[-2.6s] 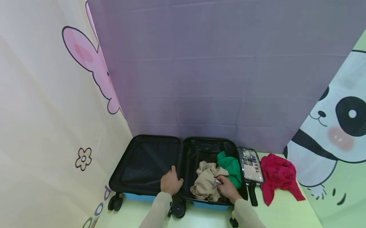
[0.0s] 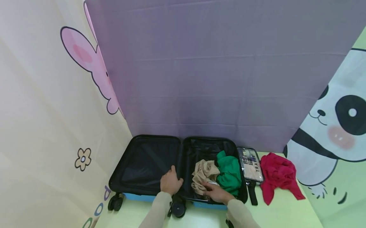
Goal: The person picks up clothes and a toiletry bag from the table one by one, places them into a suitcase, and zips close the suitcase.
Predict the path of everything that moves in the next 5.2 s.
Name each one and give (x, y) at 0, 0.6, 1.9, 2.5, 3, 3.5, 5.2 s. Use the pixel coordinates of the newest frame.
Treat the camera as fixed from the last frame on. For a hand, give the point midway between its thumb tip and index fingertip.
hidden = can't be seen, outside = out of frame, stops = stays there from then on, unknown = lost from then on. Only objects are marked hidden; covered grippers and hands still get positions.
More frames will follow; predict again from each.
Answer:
right hand: (202, 188) (202, 188) (206, 185) (229, 170) (263, 176) (263, 196) (277, 205)

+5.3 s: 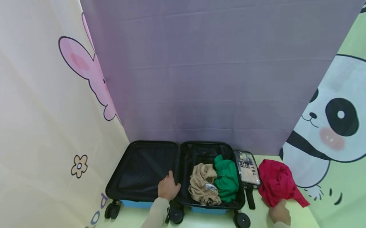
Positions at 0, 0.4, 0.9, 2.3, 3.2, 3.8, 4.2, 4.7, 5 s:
crimson garment: (278, 182) (278, 182) (278, 188) (276, 189) (276, 189) (275, 192) stops
right hand: (278, 206) (273, 204) (268, 208) (280, 195) (275, 199) unknown

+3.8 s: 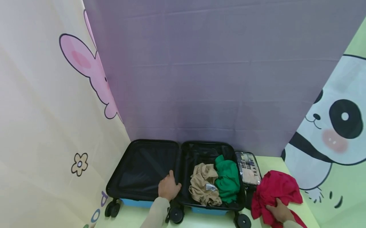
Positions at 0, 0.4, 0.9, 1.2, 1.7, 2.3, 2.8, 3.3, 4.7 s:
crimson garment: (277, 194) (276, 196) (276, 196) (276, 196) (276, 197) (276, 199) (275, 200) (275, 201) (271, 196)

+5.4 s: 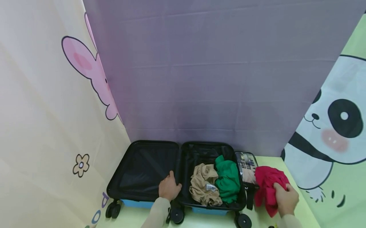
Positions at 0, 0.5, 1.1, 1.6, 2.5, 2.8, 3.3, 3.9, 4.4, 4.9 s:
crimson garment: (270, 187) (268, 183) (266, 179) (262, 177) (257, 172) (255, 170) (252, 167) (249, 165) (246, 165) (240, 165)
right hand: (278, 186) (276, 181) (276, 179) (274, 178) (268, 173) (267, 171) (264, 168) (261, 166) (258, 164) (252, 164)

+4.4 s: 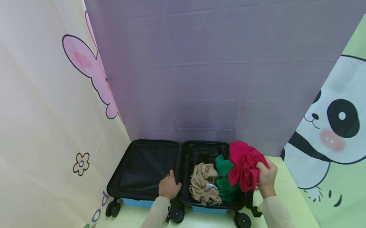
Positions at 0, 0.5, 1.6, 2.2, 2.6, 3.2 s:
crimson garment: (246, 164) (240, 165) (224, 163) (218, 161) (212, 159) (203, 157)
right hand: (258, 163) (252, 163) (234, 158) (227, 158) (222, 155) (212, 152)

